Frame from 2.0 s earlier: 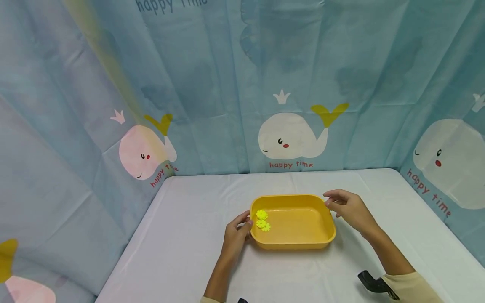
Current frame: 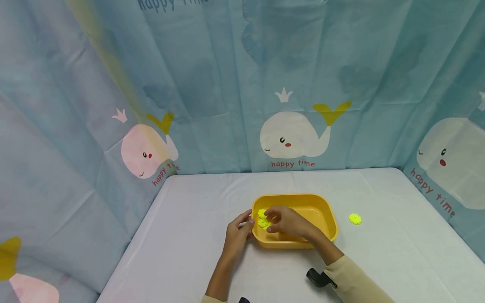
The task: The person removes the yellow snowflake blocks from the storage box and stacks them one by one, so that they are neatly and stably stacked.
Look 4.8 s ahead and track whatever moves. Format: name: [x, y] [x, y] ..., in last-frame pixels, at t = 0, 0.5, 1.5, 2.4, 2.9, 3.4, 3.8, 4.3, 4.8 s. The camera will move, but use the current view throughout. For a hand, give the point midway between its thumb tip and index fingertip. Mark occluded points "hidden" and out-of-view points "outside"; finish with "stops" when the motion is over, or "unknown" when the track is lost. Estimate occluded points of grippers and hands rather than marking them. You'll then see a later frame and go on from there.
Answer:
yellow snowflake block: [262, 222] [262, 222] [263, 226] [264, 227] [265, 228] [266, 228] [266, 228] [271, 225] [282, 220]
right hand: [261, 225] [260, 226] [259, 231] [260, 232] [261, 233] [261, 233] [263, 230] [269, 225] [282, 219]

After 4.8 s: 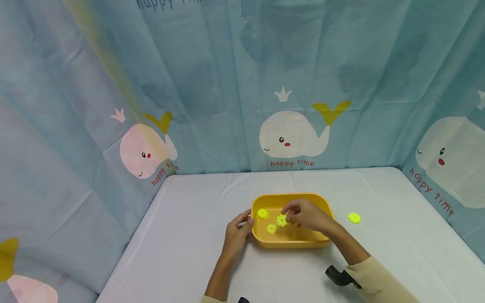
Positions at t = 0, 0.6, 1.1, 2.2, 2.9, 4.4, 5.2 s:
yellow snowflake block: [282, 220] [307, 211] [328, 208] [355, 213] [355, 217] stops
right hand: [281, 219] [306, 210] [328, 207] [358, 211] [359, 215] [361, 211] [336, 200]

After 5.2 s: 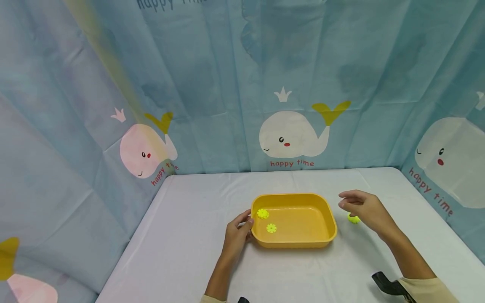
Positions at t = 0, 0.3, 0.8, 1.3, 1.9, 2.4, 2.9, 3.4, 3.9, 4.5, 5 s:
yellow snowflake block: [271, 228] [271, 228] [271, 228] [271, 228] [271, 228] [271, 228] [271, 228] [272, 229] [273, 229] [276, 228] [287, 221]
right hand: [335, 200] [322, 201] [304, 207] [288, 213] [273, 222] [268, 228] [266, 231] [269, 233] [270, 232] [275, 227] [286, 221]

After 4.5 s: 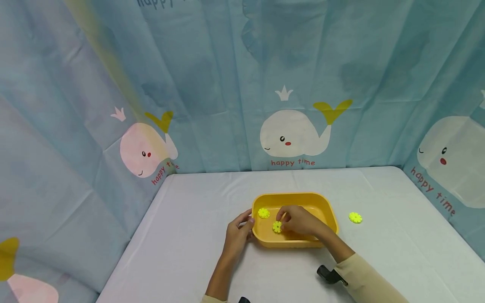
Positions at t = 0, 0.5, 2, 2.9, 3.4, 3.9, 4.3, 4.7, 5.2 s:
yellow snowflake block: [277, 227] [289, 220] [345, 206] [358, 213] [356, 217] stops
right hand: [276, 227] [287, 221] [346, 205] [361, 212] [360, 216] [360, 217] [360, 217] [360, 218] [360, 211]

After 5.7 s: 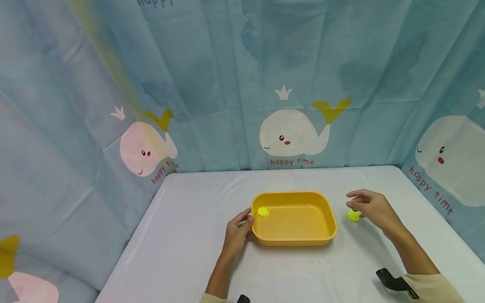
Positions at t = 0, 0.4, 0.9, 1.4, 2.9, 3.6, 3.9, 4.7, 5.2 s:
right hand: [345, 200] [328, 198] [307, 202] [285, 205] [261, 213] [259, 216] [258, 217] [258, 218] [265, 214]

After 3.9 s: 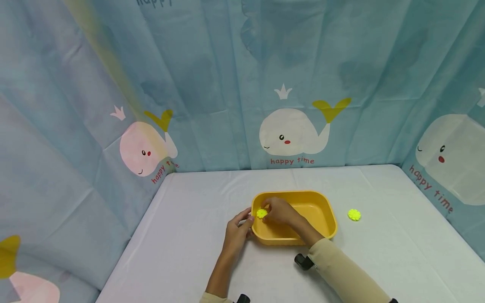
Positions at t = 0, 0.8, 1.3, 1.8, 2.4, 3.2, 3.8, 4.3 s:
yellow snowflake block: [261, 214] [262, 214] [269, 208] [284, 205] [308, 202] [339, 201] [353, 207] [356, 211]
right hand: [258, 216] [258, 218] [265, 214] [281, 209] [305, 207] [336, 206] [351, 211] [355, 215]

